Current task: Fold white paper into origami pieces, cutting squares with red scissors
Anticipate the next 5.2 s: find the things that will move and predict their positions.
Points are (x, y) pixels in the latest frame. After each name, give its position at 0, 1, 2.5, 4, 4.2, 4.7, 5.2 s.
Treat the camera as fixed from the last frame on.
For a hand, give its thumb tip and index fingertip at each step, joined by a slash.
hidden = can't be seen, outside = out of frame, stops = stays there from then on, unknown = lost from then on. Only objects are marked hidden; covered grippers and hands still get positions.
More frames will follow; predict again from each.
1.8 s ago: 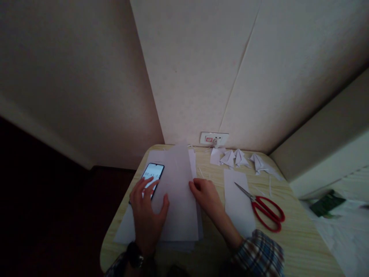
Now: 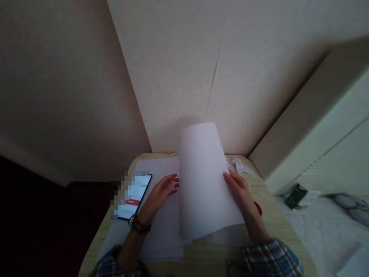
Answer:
white paper sheet: (208, 181) (195, 176) (199, 200) (200, 232) (195, 213) (191, 190) (191, 190)
left hand: (175, 181)/(177, 177) (169, 171)/(166, 169) (170, 181)/(169, 178) (195, 211)/(199, 195) (190, 196)/(191, 185) (185, 184)/(182, 179) (185, 185)/(181, 179)
right hand: (224, 174)/(217, 176) (222, 171)/(224, 175) (222, 172)/(218, 169) (212, 174)/(205, 173) (224, 166)/(207, 169) (209, 175)/(208, 178) (210, 176)/(209, 180)

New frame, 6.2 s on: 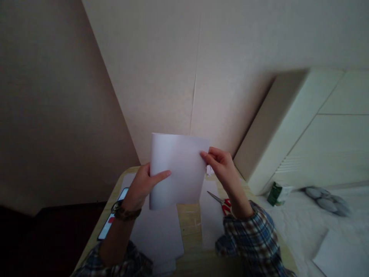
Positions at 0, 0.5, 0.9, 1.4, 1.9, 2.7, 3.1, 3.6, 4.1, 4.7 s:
white paper sheet: (179, 170) (177, 174) (177, 187) (191, 182) (198, 174) (178, 203) (176, 202) (177, 150) (184, 182) (190, 178)
left hand: (173, 171)/(167, 167) (167, 165)/(164, 162) (163, 162)/(164, 164) (150, 167)/(152, 162) unknown
right hand: (200, 153)/(200, 160) (202, 154)/(202, 163) (204, 156)/(206, 166) (212, 155)/(212, 161) (217, 153)/(216, 156) (197, 166)/(199, 178) (195, 165)/(199, 176) (187, 165)/(179, 154) (202, 156)/(208, 136) (201, 159)/(204, 156)

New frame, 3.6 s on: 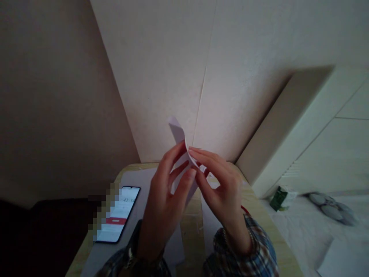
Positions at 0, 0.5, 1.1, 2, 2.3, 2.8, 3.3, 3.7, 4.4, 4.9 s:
white paper sheet: (186, 150) (192, 186) (199, 182) (198, 179) (197, 181) (197, 183) (198, 184) (191, 192) (192, 211) (186, 211)
left hand: (190, 165)/(187, 143) (169, 158)/(176, 151) (176, 163)/(181, 155) (174, 160)/(182, 157) (171, 160)/(182, 160) (172, 160)/(183, 161) (172, 160)/(183, 161) (166, 162)/(171, 171) (171, 161)/(170, 175) (159, 158)/(159, 172)
right hand: (196, 167)/(188, 154) (214, 158)/(222, 135) (212, 161)/(214, 158) (210, 162)/(213, 156) (211, 162)/(213, 158) (212, 161)/(212, 159) (212, 161)/(212, 160) (224, 160)/(231, 165) (235, 152)/(235, 174) (222, 154)/(223, 175)

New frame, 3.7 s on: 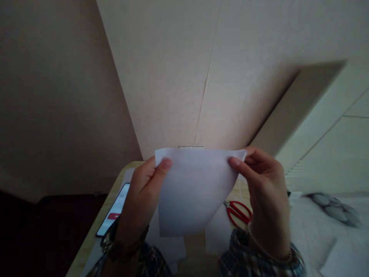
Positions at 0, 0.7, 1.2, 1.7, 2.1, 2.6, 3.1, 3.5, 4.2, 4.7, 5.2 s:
white paper sheet: (195, 190) (196, 209) (190, 208) (198, 206) (191, 198) (195, 222) (185, 229) (186, 230) (179, 205) (180, 185) (192, 141)
left hand: (170, 159)/(175, 168) (175, 159)/(173, 173) (163, 155)/(163, 169) (174, 160)/(174, 169) (164, 157)/(169, 160) (185, 171)/(187, 167) (184, 170)/(187, 178) (189, 169)/(191, 175) (131, 153)/(129, 158) (132, 155)/(130, 156) (118, 147)/(126, 148)
right hand: (228, 158)/(236, 164) (240, 151)/(239, 172) (227, 152)/(227, 174) (241, 149)/(237, 166) (224, 157)/(224, 171) (199, 171)/(198, 182) (185, 178)/(183, 187) (187, 178)/(185, 191) (203, 175)/(203, 186) (231, 157)/(228, 164) (245, 157)/(252, 156)

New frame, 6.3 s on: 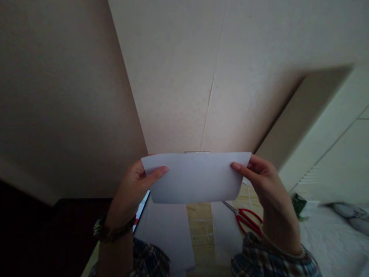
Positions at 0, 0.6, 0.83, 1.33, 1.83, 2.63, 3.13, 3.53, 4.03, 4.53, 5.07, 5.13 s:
white paper sheet: (196, 177) (202, 166) (199, 158) (188, 199) (209, 184) (203, 188) (201, 198) (204, 204) (196, 201) (191, 189) (196, 205) (197, 205)
left hand: (168, 166)/(166, 164) (170, 172)/(174, 173) (173, 175)/(171, 176) (194, 198)/(187, 221) (162, 174)/(180, 149) (172, 164)/(178, 159) (171, 167)/(177, 165) (174, 166)/(178, 165) (168, 165)/(173, 162) (161, 160)/(165, 158) (189, 175)/(190, 165) (194, 177)/(196, 172)
right hand: (231, 164)/(229, 163) (239, 164)/(238, 164) (241, 163)/(240, 156) (222, 169)/(220, 152) (220, 166)/(218, 161) (219, 170)/(216, 164) (229, 166)/(229, 169) (233, 165)/(230, 171) (230, 165)/(225, 174) (224, 165)/(227, 182) (205, 178)/(213, 194) (202, 180)/(209, 196)

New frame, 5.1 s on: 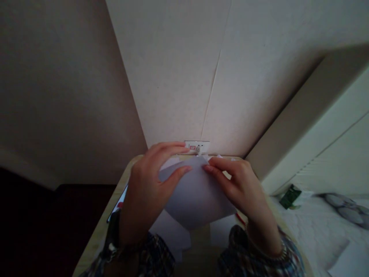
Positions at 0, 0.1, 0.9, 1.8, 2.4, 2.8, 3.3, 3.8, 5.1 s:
white paper sheet: (195, 192) (195, 193) (195, 187) (195, 190) (192, 186) (194, 189) (195, 188) (210, 178) (215, 205)
left hand: (188, 161)/(190, 150) (194, 163)/(195, 158) (194, 169)/(197, 171) (170, 160)/(170, 157) (184, 165)/(185, 170) (188, 166)/(190, 170) (185, 161)/(188, 167) (180, 166)/(180, 162) (173, 185)/(174, 175)
right hand: (204, 165)/(213, 182) (202, 168)/(208, 184) (200, 173)/(199, 179) (208, 171)/(207, 178) (200, 170)/(198, 174) (201, 170)/(200, 174) (199, 170)/(198, 174) (235, 151)/(233, 153) (221, 170)/(226, 180)

